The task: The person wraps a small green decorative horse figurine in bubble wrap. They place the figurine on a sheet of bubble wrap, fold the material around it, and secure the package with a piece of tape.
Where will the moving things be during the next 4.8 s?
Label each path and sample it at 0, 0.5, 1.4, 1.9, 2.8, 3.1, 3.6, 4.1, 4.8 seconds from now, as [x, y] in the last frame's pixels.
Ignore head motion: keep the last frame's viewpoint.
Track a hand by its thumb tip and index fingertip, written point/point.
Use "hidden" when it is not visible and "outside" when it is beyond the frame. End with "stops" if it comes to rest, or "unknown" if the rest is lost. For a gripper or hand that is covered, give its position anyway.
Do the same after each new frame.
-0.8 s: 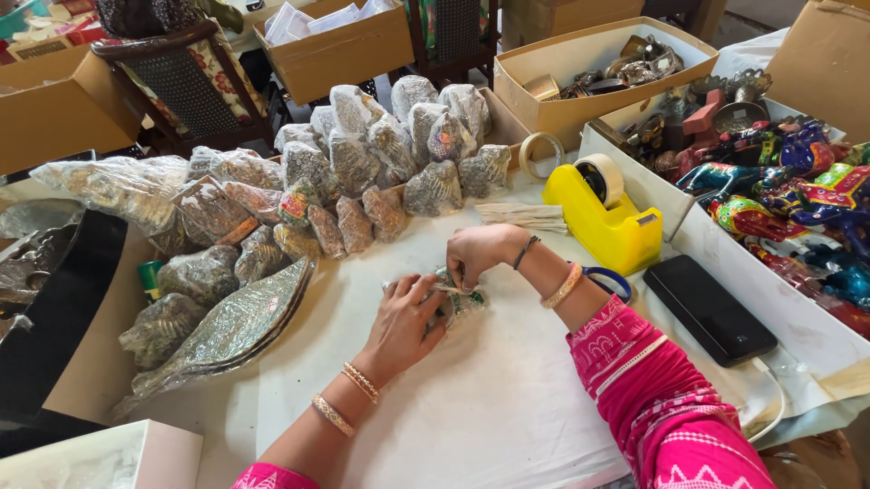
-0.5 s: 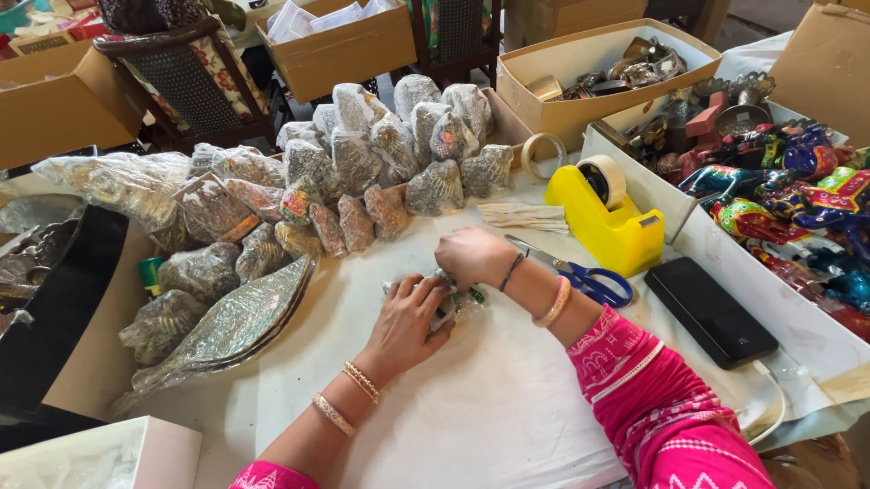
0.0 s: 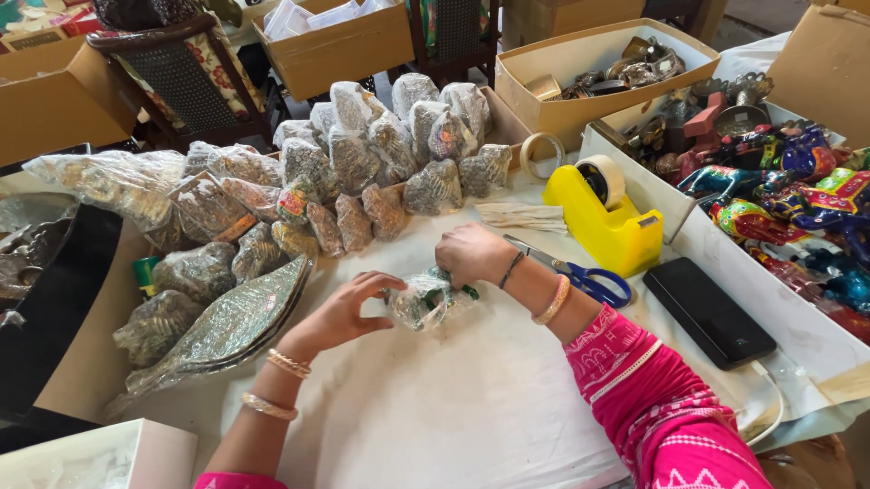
left hand: [393, 326]/[406, 287] [423, 302]/[421, 292] [434, 304]/[434, 294] [437, 306]/[440, 287] [438, 303]/[437, 291] [439, 303]/[433, 290] [437, 294]/[434, 289] stops
right hand: [461, 284]/[457, 271] [464, 281]/[460, 272] [464, 280]/[461, 272] [461, 319]/[456, 304] [463, 308]/[456, 307] [447, 305]/[440, 298] [441, 297]/[437, 283] [452, 283]/[451, 265] [443, 302]/[439, 287]

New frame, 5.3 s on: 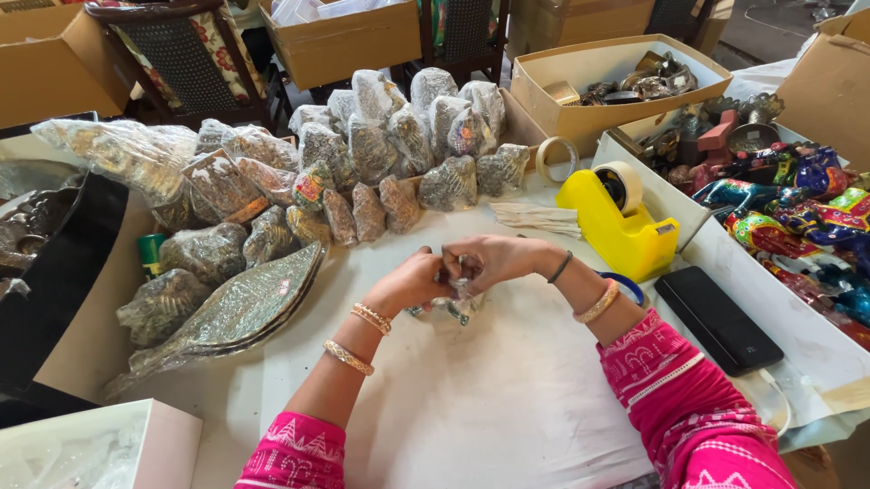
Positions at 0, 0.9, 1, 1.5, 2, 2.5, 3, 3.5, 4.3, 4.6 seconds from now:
left hand: [452, 294]/[453, 283] [439, 311]/[442, 289] [434, 310]/[441, 288] [444, 300]/[444, 265] [445, 305]/[450, 265] [445, 301]/[441, 274] [446, 299]/[442, 275] [447, 299]/[442, 281] stops
right hand: [463, 296]/[463, 275] [448, 279]/[455, 263] [450, 280]/[454, 268] [444, 286]/[449, 265] [446, 286]/[437, 245] [442, 285]/[439, 236] [442, 287]/[443, 239] [460, 276]/[460, 260] [462, 306]/[461, 302] [468, 309]/[472, 315]

